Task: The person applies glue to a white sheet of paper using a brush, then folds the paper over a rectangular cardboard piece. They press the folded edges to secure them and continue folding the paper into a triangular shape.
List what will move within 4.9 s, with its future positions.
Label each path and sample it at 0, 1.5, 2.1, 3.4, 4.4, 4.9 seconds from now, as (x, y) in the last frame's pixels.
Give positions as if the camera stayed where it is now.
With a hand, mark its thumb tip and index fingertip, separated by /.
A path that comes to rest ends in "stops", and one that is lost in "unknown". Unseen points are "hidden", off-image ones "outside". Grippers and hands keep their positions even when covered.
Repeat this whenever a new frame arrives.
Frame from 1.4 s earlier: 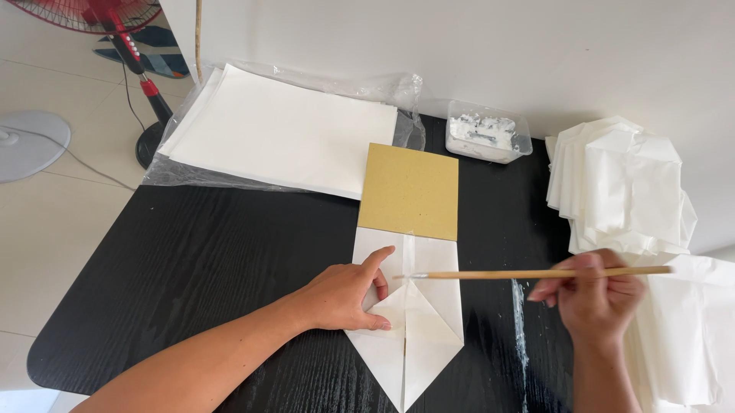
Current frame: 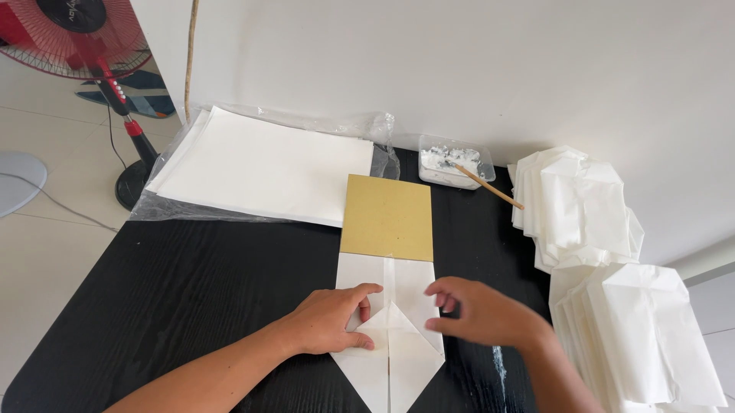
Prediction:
folded white paper sheet: (388, 328) (390, 324) (390, 323) (390, 327) (392, 339) (396, 377)
yellow rectangular cardboard: (388, 218) (388, 218) (388, 218) (388, 218) (392, 229) (402, 260)
left hand: (373, 349)/(382, 292) (375, 346)/(378, 340) (383, 362)/(375, 353) (387, 402)/(402, 360) outside/(382, 379) outside
right hand: (430, 322)/(429, 296) (422, 347)/(400, 337) (400, 342)/(406, 326) (411, 339)/(416, 322) outside/(399, 357) outside

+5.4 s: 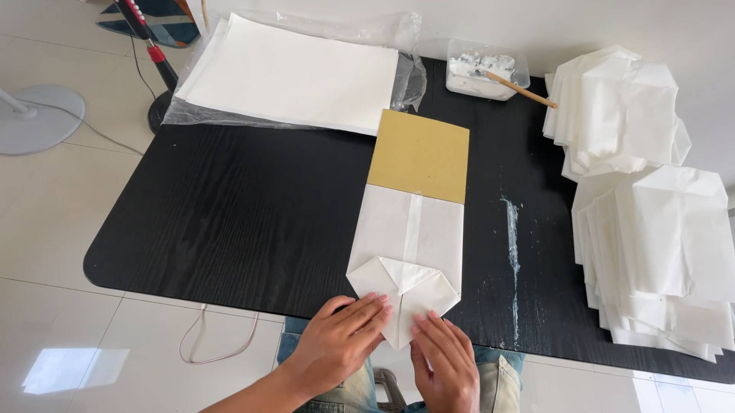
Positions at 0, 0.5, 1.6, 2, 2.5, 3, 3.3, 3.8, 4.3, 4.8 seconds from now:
folded white paper sheet: (407, 259) (406, 265) (405, 261) (405, 266) (404, 269) (405, 267) (405, 262) (404, 260) (404, 256) (408, 242)
left hand: (382, 333)/(391, 317) (375, 336)/(386, 329) (373, 324)/(390, 283) (369, 334)/(375, 317) (372, 331)/(378, 320) (373, 319)/(395, 303) (374, 310)/(389, 288) (401, 308)/(383, 267) (402, 290)/(380, 253) (397, 280)/(380, 218)
right hand: (411, 341)/(411, 329) (416, 342)/(411, 338) (414, 323)/(423, 318) (424, 348)/(418, 343) (421, 343)/(429, 334) (429, 336)/(430, 326) (424, 325)/(433, 307) (410, 313)/(434, 289) (408, 293)/(430, 295) (425, 260)/(441, 260)

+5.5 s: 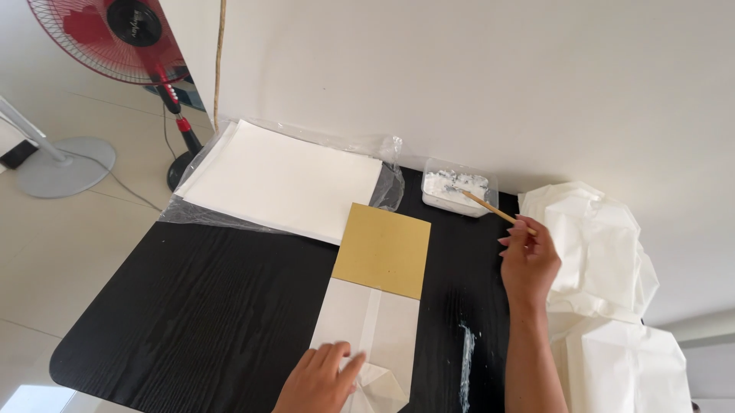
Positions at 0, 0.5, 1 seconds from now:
wooden glue brush: (497, 211) (541, 228) (521, 386)
folded white paper sheet: (366, 346) (362, 349) (356, 361)
left hand: (352, 385)/(356, 364) (354, 409)/(356, 363) outside
right hand: (521, 223)/(515, 220) (599, 250)/(581, 249) outside

